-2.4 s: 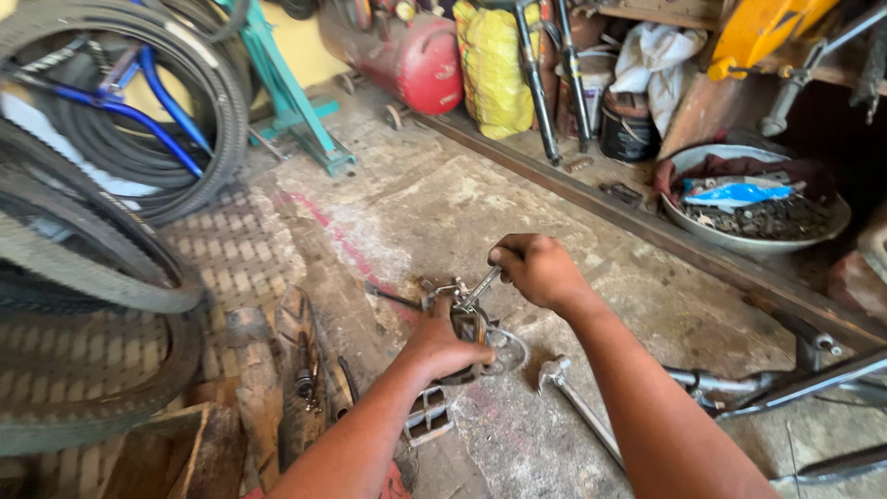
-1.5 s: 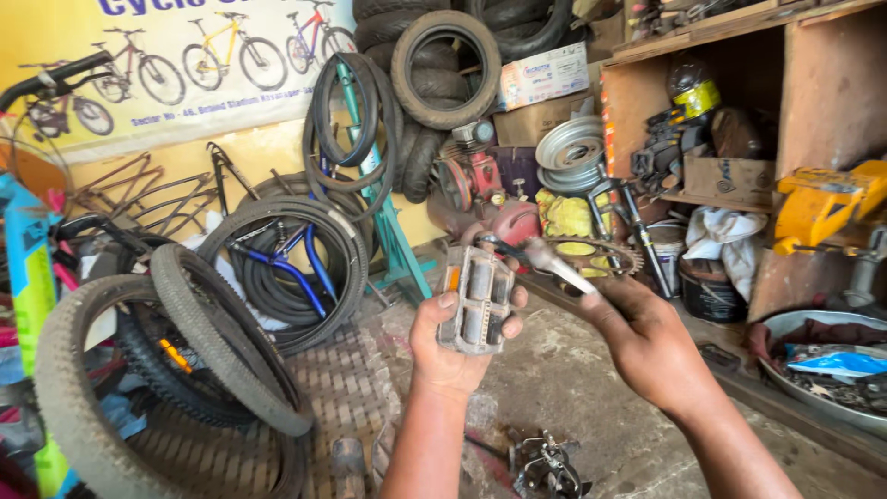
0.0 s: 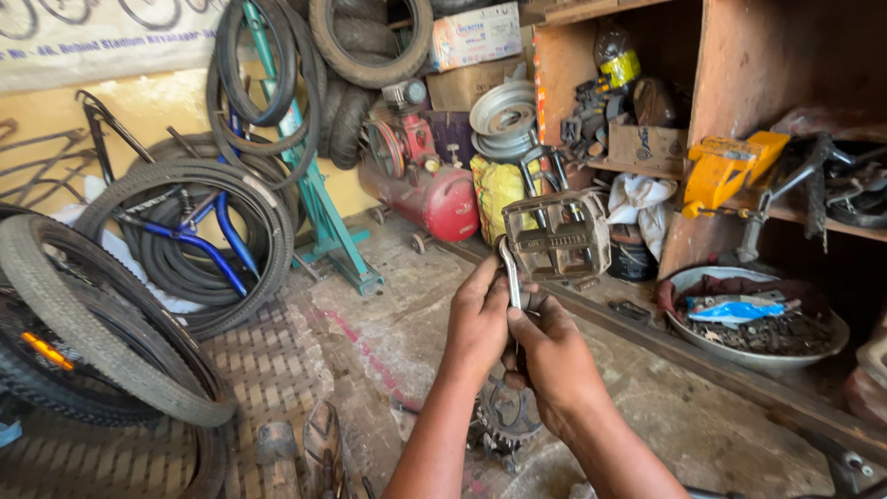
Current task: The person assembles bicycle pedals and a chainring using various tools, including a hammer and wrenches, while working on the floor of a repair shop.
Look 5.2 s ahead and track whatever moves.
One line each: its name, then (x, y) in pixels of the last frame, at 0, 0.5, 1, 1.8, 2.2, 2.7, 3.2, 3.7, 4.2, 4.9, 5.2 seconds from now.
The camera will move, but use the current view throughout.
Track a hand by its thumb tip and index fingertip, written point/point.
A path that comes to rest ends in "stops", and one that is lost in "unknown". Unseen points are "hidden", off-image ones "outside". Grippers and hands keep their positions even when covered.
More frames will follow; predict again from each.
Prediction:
crank arm with chainring and pedal: (524, 298) (531, 408) (514, 469) (542, 478) (549, 476) (549, 478) (540, 492) (546, 487) (545, 488) (555, 473) (553, 469)
silver open-ended wrench: (513, 281) (499, 397) (491, 461) (520, 476) (533, 455) stops
metal-handled claw hammer: outside outside outside outside (634, 497) outside outside outside outside (631, 497) (591, 434)
left hand: (505, 278)/(516, 255) (510, 379)/(521, 388) (487, 439)/(498, 442) (525, 460)/(528, 462) outside/(603, 498) outside/(612, 484) outside/(605, 493) outside outside outside/(623, 478) outside/(629, 485)
right hand: (512, 313)/(508, 308) (524, 391)/(512, 388) outside outside outside (630, 498)/(642, 498) outside outside outside (618, 498)/(641, 487) (585, 445)/(603, 438)

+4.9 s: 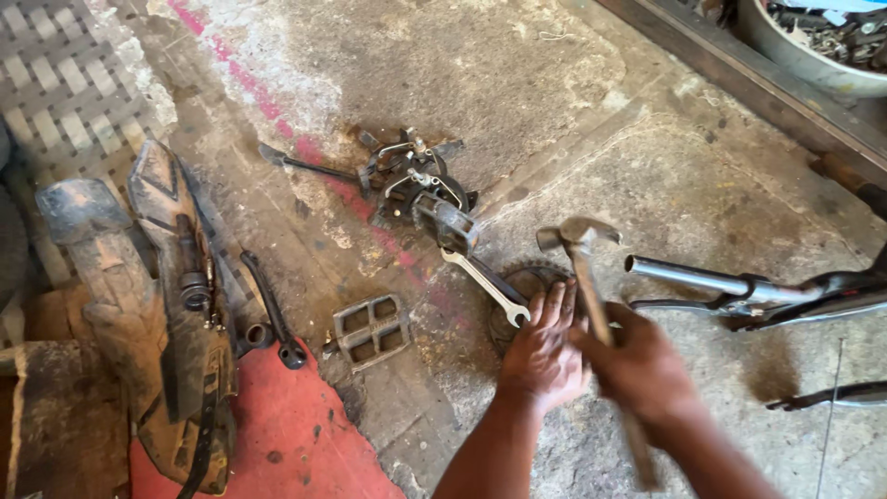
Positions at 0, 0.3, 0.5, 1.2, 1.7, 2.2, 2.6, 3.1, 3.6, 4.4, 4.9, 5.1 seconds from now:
crank arm with chainring and pedal: (496, 281) (494, 277) (495, 270) (498, 289) (487, 300) (503, 308) (504, 311) (503, 313) (506, 320) (522, 339) (477, 338) (473, 355)
silver open-ended wrench: (486, 286) (486, 286) (486, 286) (487, 310) (481, 330) (481, 330) (481, 330) (481, 330) (481, 330) (481, 330) (469, 338) (460, 346)
metal-handled claw hammer: (601, 333) (559, 242) (561, 245) (581, 273) (581, 273) (568, 268) (608, 400) (629, 386) (666, 367) outside stops
left hand: (604, 345)/(583, 288) (603, 348)/(590, 297) (600, 349)/(585, 295) (605, 347)/(595, 299) (605, 358)/(599, 313) (611, 370)/(605, 322) (602, 385)/(591, 324) (617, 380)/(588, 320) (620, 381)/(596, 321) (560, 212)/(515, 170) (457, 319)/(443, 265) (461, 341)/(446, 290)
right hand: (581, 330)/(608, 305) (545, 252)/(569, 238) (557, 258)/(568, 232) (493, 326)/(507, 296) (524, 314)/(508, 304) (584, 280)/(588, 255) (608, 385)/(602, 378) (625, 384)/(617, 353) (647, 366)/(666, 358) (530, 382)/(563, 336) (480, 364)/(484, 340) (458, 369)/(475, 352)

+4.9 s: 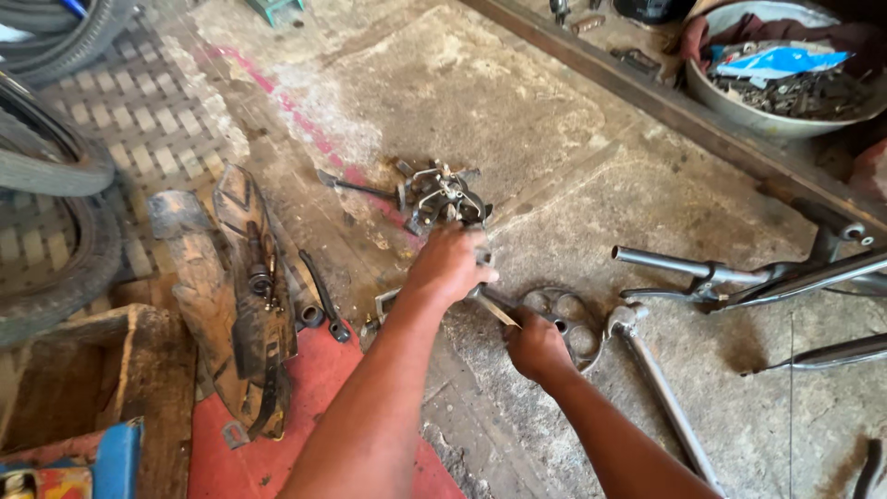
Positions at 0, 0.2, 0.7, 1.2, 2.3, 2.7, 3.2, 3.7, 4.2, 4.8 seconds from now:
crank arm with chainring and pedal: (507, 304) (507, 306) (480, 243) (495, 231) (577, 295) (566, 296) (545, 324) (549, 333) (554, 334) (564, 338)
silver open-ended wrench: (499, 312) (494, 311) (496, 201) (502, 222) (588, 292) (577, 287) (544, 336) (561, 329) (566, 318) (567, 332)
left hand: (495, 276)/(481, 239) (503, 275)/(490, 243) (460, 145)/(472, 157) (466, 265)/(458, 281) (547, 321)/(526, 316) (542, 302)/(502, 291) (533, 279)/(539, 269) (540, 290)/(539, 272) (549, 297)/(551, 283) (569, 319)/(562, 309)
right hand: (510, 327)/(512, 311) (495, 321)/(506, 314) (512, 229)/(495, 250) (524, 253)/(495, 264) (596, 306)/(578, 324) (584, 308)/(562, 335) (567, 361)/(556, 356) (572, 353)/(565, 365) (571, 341)/(559, 355) (576, 333)/(561, 334)

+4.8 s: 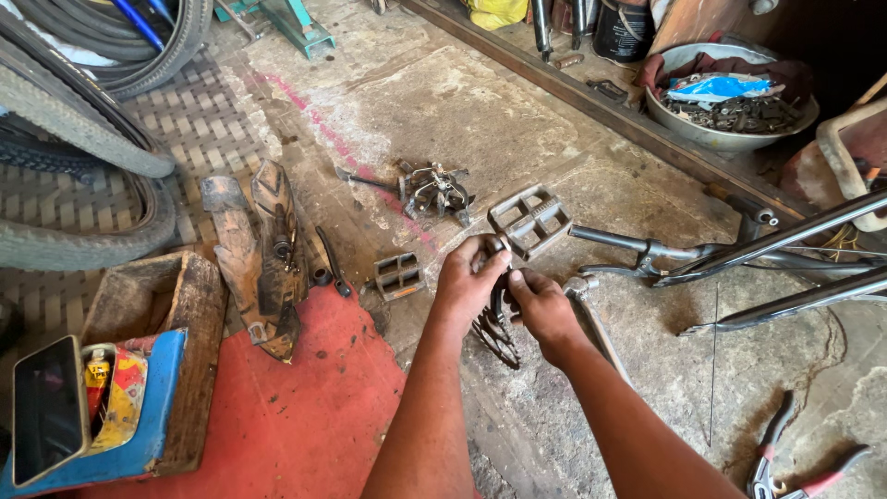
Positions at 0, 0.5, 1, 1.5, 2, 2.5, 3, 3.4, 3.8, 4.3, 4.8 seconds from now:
crank arm with chainring and pedal: (502, 274) (500, 273) (494, 270) (473, 271) (478, 270) (496, 272) (492, 269) (499, 267) (517, 271) (518, 271) (538, 275)
silver open-ended wrench: (509, 277) (514, 292) (518, 283) (492, 277) (499, 274) (511, 286) (516, 286) (538, 231) (572, 177) (552, 205) (549, 224)
metal-handled claw hammer: (600, 337) (600, 337) (600, 337) (606, 338) (564, 278) (546, 308) (561, 321) (695, 217) (605, 106) (588, 149) (567, 183)
left hand: (502, 254)/(501, 252) (504, 253)/(502, 250) (506, 260)/(502, 265) (483, 254)/(480, 243) (488, 252)/(487, 248) (503, 264)/(505, 262) (496, 259)/(499, 261) (511, 257)/(501, 257) (537, 266)/(529, 259) (537, 274)/(527, 283) (557, 284)/(546, 284)
right hand: (513, 274)/(505, 281) (521, 271)/(511, 274) (525, 279)/(525, 276) (606, 358)/(619, 349) (540, 277)/(550, 286) (518, 306)/(527, 302) (539, 317)/(541, 314) (653, 219)/(670, 235) (616, 122)/(620, 102) (573, 170)/(587, 154) (543, 190)/(563, 186)

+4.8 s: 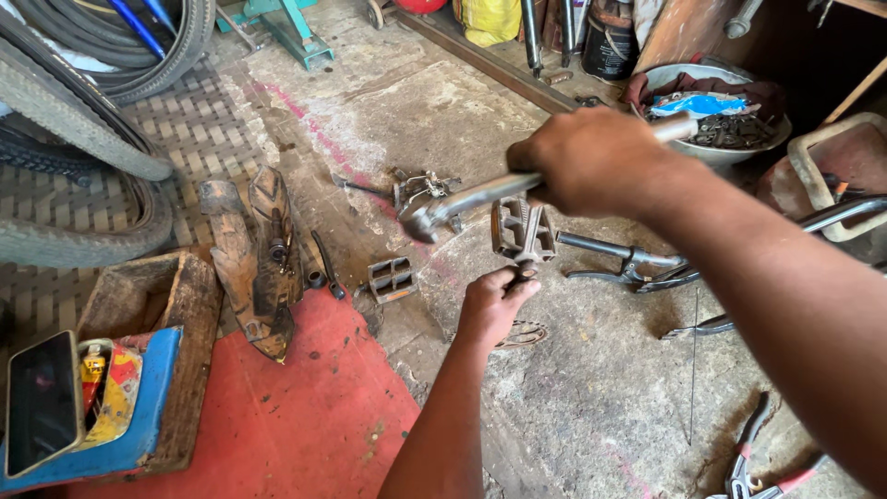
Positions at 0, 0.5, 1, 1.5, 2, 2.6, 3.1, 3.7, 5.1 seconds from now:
crank arm with chainring and pedal: (521, 277) (504, 275) (507, 289) (496, 303) (509, 313) (517, 316) (502, 317) (491, 312) (483, 311)
silver open-ended wrench: (532, 230) (503, 220) (473, 210) (500, 210) (528, 221) (554, 228) (528, 231) (509, 223) (511, 225)
metal-handled claw hammer: (534, 179) (482, 198) (571, 104) (593, 138) (616, 115) (610, 147) (573, 94) (554, 96) (559, 126)
left hand: (539, 285)/(528, 286) (531, 238)/(490, 226) (488, 221)/(516, 250) (490, 207)/(508, 257) (521, 219)/(524, 258) (536, 227)/(538, 271) (519, 231)/(519, 277) (496, 224)/(504, 267) (491, 233)/(502, 276)
right hand: (521, 193)/(540, 190) (481, 212)/(485, 207) (542, 142)/(561, 133) (580, 174)/(568, 121) (599, 134)/(576, 81) (580, 167)/(552, 144) (574, 128)/(542, 115) (549, 141)/(520, 110) (547, 151)/(514, 108)

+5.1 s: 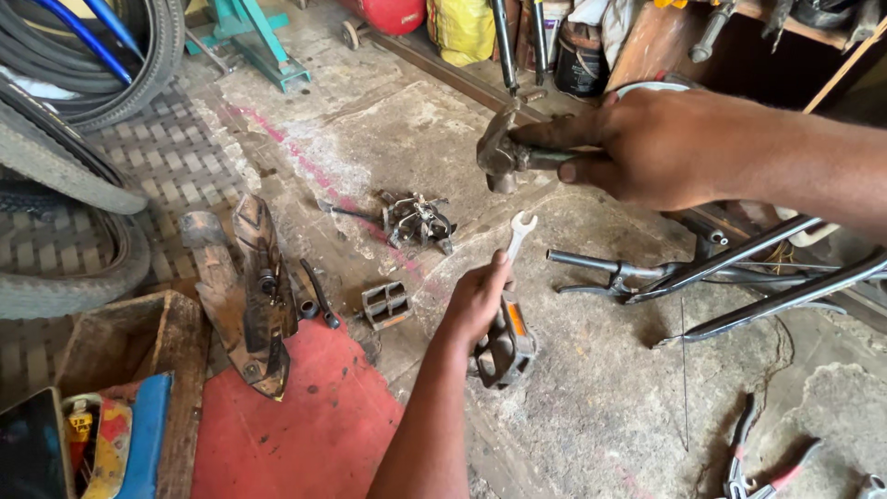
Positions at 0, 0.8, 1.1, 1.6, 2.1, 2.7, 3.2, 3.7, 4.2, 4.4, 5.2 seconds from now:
crank arm with chainring and pedal: (493, 335) (491, 279) (380, 196) (338, 188) (329, 164) (320, 178) (339, 170) (264, 171) (296, 184) (308, 185) (300, 197)
silver open-ended wrench: (514, 247) (517, 179) (464, 74) (446, 95) (458, 39) (446, 61) (448, 49) (405, 80) (398, 28) (431, 33) (429, 102)
metal-handled claw hammer: (582, 162) (713, 58) (715, 37) (627, 100) (560, 177) (659, 137) (600, 139) (656, 111) (722, 44) (691, 50) (648, 174)
left hand: (498, 258)/(509, 298) (488, 196)/(493, 227) (436, 96)/(417, 147) (406, 92)/(376, 134) (436, 47)/(386, 97) (425, 63)/(387, 110) (428, 30)/(382, 78) (359, 56)/(342, 91) (372, 43)/(343, 119) (405, 48)/(366, 112) (396, 74)/(372, 110)
right hand: (567, 185)/(530, 142) (688, 85)/outside (665, 40)/outside (580, 124)/(593, 49) (547, 168)/(535, 115) (613, 89)/(621, 2) (564, 143)/(560, 129) (628, 37)/outside outside (654, 9)/outside (602, 106)/(621, 30)

